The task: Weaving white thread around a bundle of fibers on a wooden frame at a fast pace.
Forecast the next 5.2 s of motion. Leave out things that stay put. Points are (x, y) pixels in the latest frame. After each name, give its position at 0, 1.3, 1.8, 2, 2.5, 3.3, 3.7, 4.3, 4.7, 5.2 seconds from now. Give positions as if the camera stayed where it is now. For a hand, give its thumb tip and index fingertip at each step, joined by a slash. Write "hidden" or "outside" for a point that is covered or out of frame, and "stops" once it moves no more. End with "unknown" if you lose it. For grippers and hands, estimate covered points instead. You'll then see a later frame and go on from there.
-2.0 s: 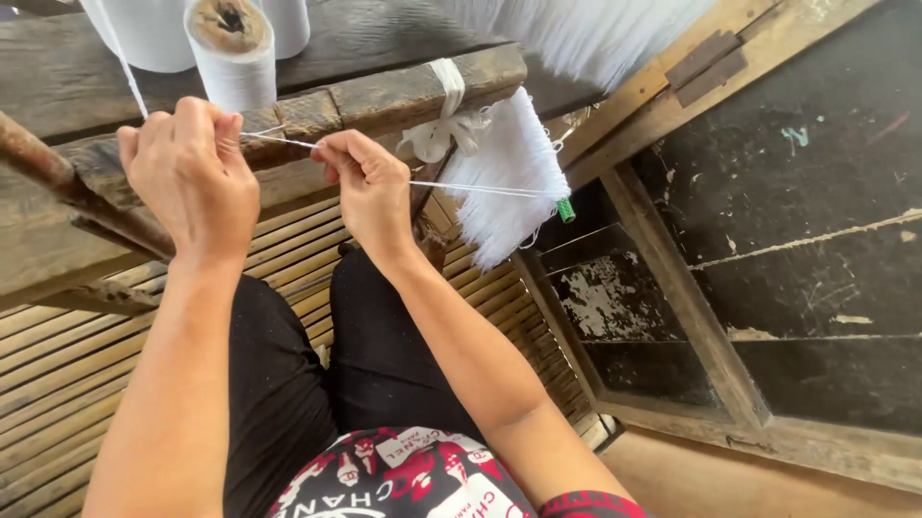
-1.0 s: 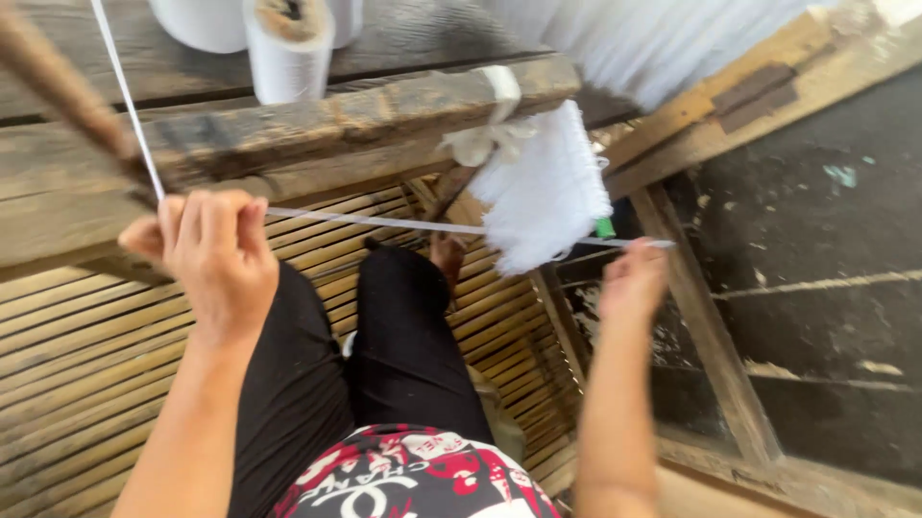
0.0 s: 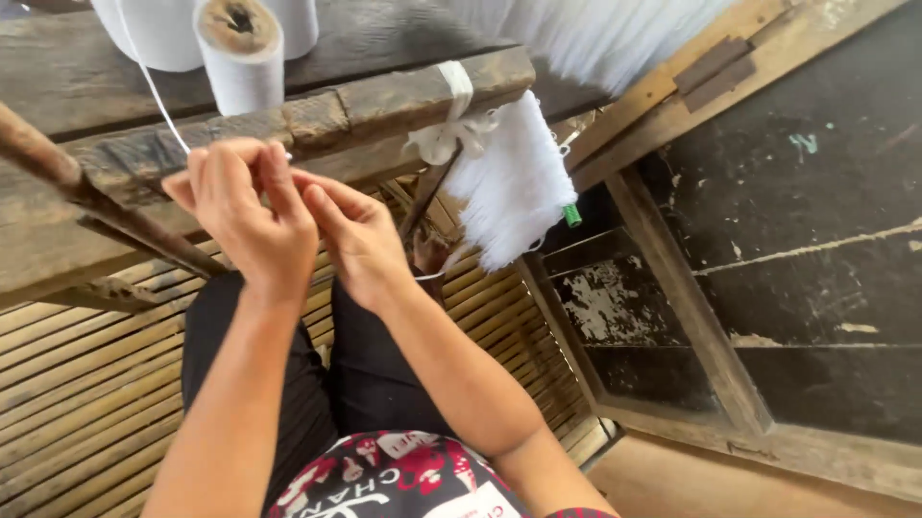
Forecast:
white thread strand: (285, 155) (287, 158) (406, 257) (414, 263) (361, 205) (254, 136) (363, 217) (336, 153) (302, 136) (269, 109)
left hand: (266, 147)/(276, 175) (282, 148)/(276, 173) (416, 258)/(411, 270) (424, 264)/(415, 285) (226, 191)/(229, 217) (210, 113)/(218, 141) (370, 221)/(367, 238) (244, 111)/(235, 128) (247, 89)/(247, 120) (226, 82)/(231, 115)
right hand: (307, 195)/(287, 175) (307, 200)/(295, 186) (423, 262)/(416, 264) (429, 270)/(427, 275) (659, 184)/(665, 181) (262, 271)/(255, 263) (382, 221)/(377, 216) (628, 51)/(546, 58) (350, 164)/(339, 171) (345, 184)/(334, 183)

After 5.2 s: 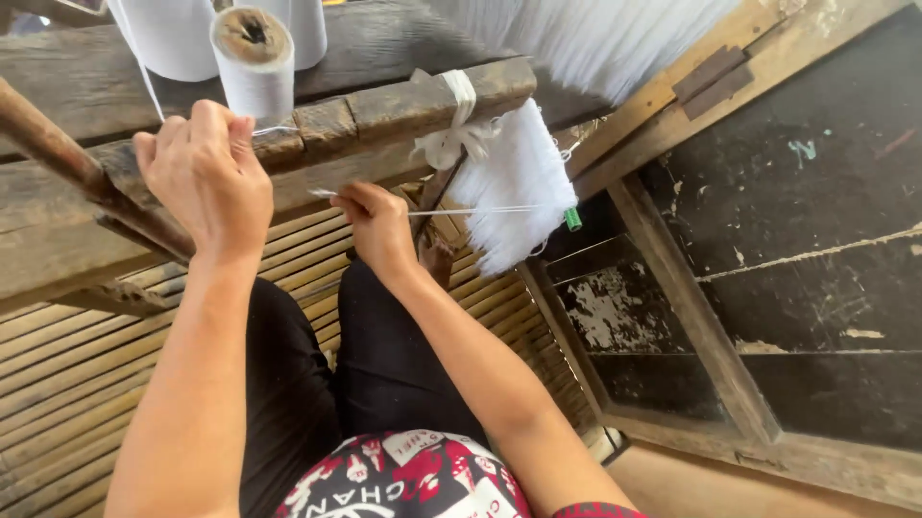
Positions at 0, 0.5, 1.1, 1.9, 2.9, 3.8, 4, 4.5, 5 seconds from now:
white thread strand: (274, 129) (342, 195) (342, 177) (298, 156) (307, 155) (407, 246) (365, 222) (291, 150) (341, 203)
left hand: (233, 104)/(237, 135) (347, 196)/(345, 219) (228, 142)/(222, 158) (276, 157)/(284, 182) (265, 123)/(256, 151) (373, 241)/(376, 252) (218, 213)/(231, 226) (248, 122)/(244, 145) (352, 201)/(347, 210)
right hand: (347, 201)/(336, 200) (360, 204)/(355, 199) (683, 70)/(692, 76) (319, 207)/(302, 187) (365, 182)/(348, 168) (464, 238)/(460, 237) (617, 226)/(622, 223) (378, 216)/(349, 214) (357, 214)/(355, 209)

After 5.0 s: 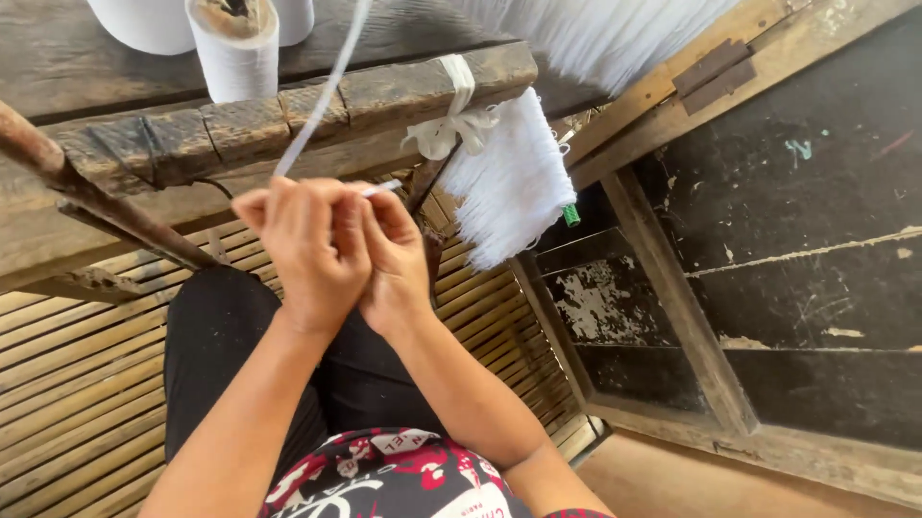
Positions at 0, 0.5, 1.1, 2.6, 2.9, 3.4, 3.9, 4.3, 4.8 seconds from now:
white thread strand: (346, 191) (398, 223) (280, 125) (482, 17) (494, 17) outside (434, 157) (439, 251) (329, 142)
bundle of white fibers: (510, 178) (510, 178) (510, 178) (518, 146) (517, 147) (509, 149) (508, 157) stops
left hand: (359, 191)/(353, 200) (275, 223)/(298, 229) (245, 93)/(239, 117) (538, 40)/(528, 37) (533, 38)/(529, 39) (524, 26)/(530, 29) (520, 179)/(511, 198) (410, 259)/(407, 260) (257, 124)/(248, 145)
right hand: (360, 203)/(358, 198) (586, 226)/(588, 223) (366, 189)/(342, 186) (552, 131)/(557, 92) (550, 121)/(552, 85) (527, 162)/(600, 98) (508, 208)/(492, 198) (503, 242)/(500, 246) (535, 50)/(481, 89)

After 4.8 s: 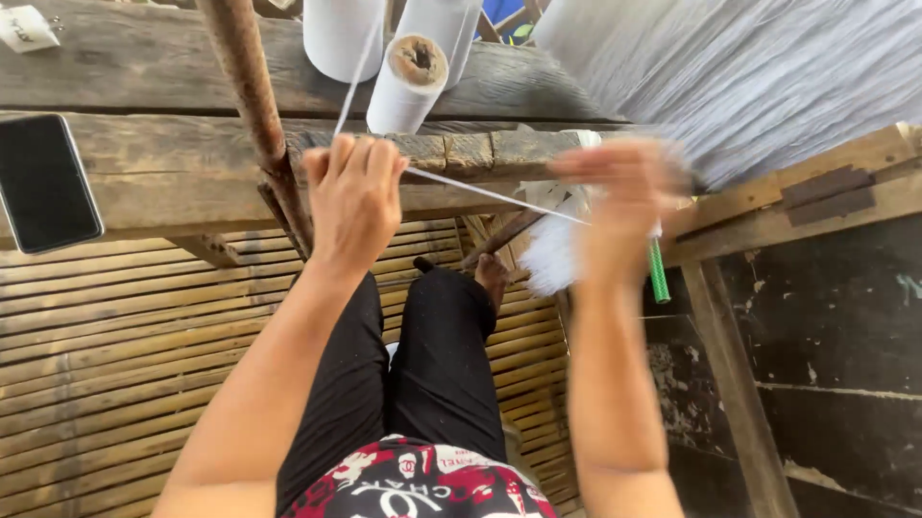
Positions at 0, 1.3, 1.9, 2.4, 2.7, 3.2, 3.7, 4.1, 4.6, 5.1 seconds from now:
white thread strand: (461, 184) (483, 193) (456, 266) (433, 165) (448, 258) (446, 172) (445, 222) (432, 163) (478, 206) (437, 230)
left hand: (405, 156)/(390, 170) (401, 157)/(388, 176) (444, 256)/(435, 270) (418, 139)/(406, 160) (443, 249)/(433, 260) (423, 139)/(408, 158) (363, 196)/(361, 209) (423, 144)/(409, 160) (385, 167)/(379, 186) (444, 235)/(433, 248)
right hand: (665, 150)/(606, 170) (772, 175)/(760, 193) (498, 271)/(499, 271) (484, 199)/(473, 204) (469, 258)/(467, 255) (475, 199)/(468, 204) (689, 283)/(688, 292) (478, 202)/(465, 215) (783, 236)/(756, 263) (444, 233)/(439, 228)

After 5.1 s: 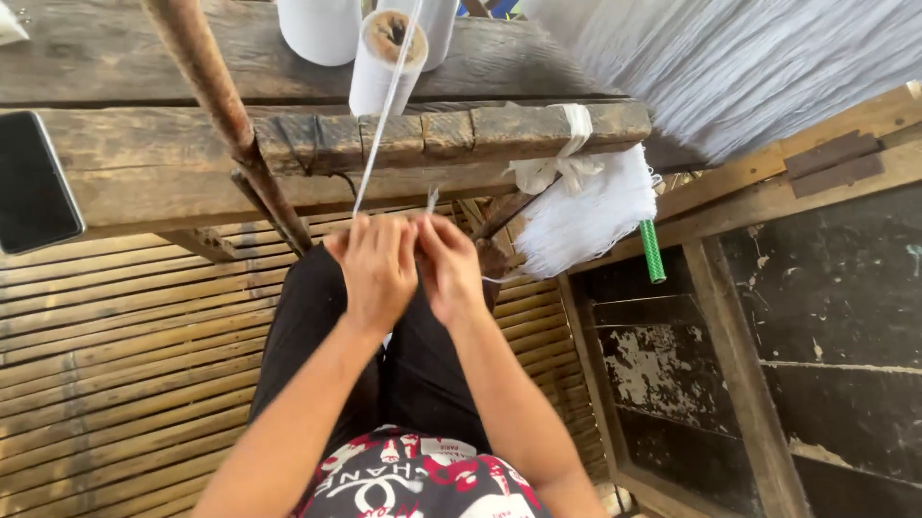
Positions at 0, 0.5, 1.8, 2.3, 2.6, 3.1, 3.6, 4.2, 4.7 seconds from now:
white thread strand: (411, 220) (439, 158) (422, 238) (425, 143) (420, 224) (410, 148) (456, 177) (432, 232) (408, 137)
left hand: (414, 225)/(404, 239) (388, 125)/(376, 143) (369, 221)/(364, 234) (410, 141)/(398, 161) (364, 201)/(355, 216) (400, 147)/(389, 166) (372, 146)/(364, 163) (372, 214)/(375, 225) (404, 117)/(391, 139)
right hand: (421, 223)/(416, 218) (508, 161)/(481, 161) (557, 273)/(560, 275) (451, 190)/(441, 189) (575, 266)/(581, 266) (447, 195)/(437, 197) (760, 163)/(741, 181) (564, 268)/(565, 265) (476, 180)/(462, 183)

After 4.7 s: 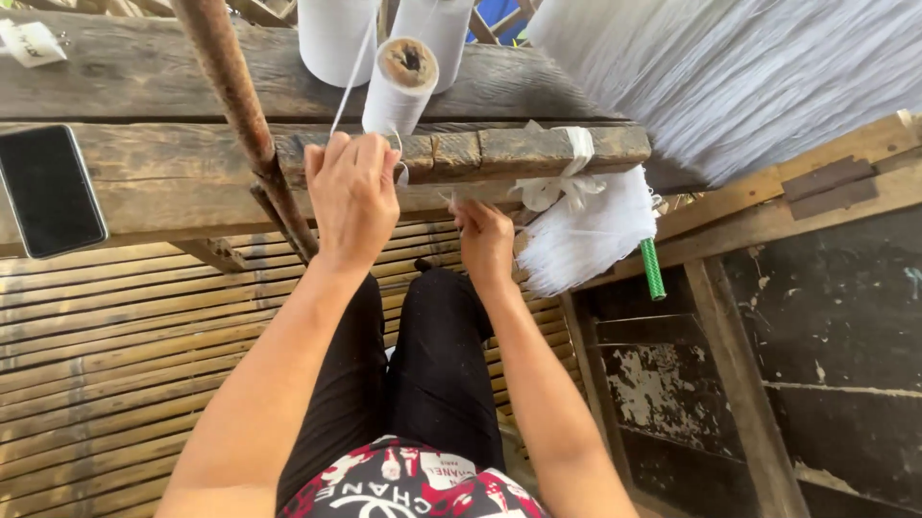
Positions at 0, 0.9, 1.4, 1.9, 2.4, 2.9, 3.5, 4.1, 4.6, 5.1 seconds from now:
white thread strand: (401, 165) (413, 178) (444, 208) (411, 245) (450, 180) (420, 263) (416, 224) (401, 177) (408, 226) (443, 226)
left hand: (395, 148)/(382, 168) (396, 170)/(388, 187) (345, 175)/(340, 190) (419, 250)/(410, 259) (390, 142)/(379, 159) (370, 240)/(361, 254) (417, 221)/(411, 234) (395, 149)/(384, 167) (349, 203)/(343, 218) (393, 166)/(404, 188)
right hand: (467, 207)/(453, 210) (426, 227)/(421, 225) (726, 208)/(726, 215) (418, 261)/(419, 247) (529, 178)/(501, 183) (564, 298)/(568, 299) (414, 228)/(407, 217) (461, 206)/(459, 226) (710, 290)/(706, 298) (584, 314)/(588, 317)

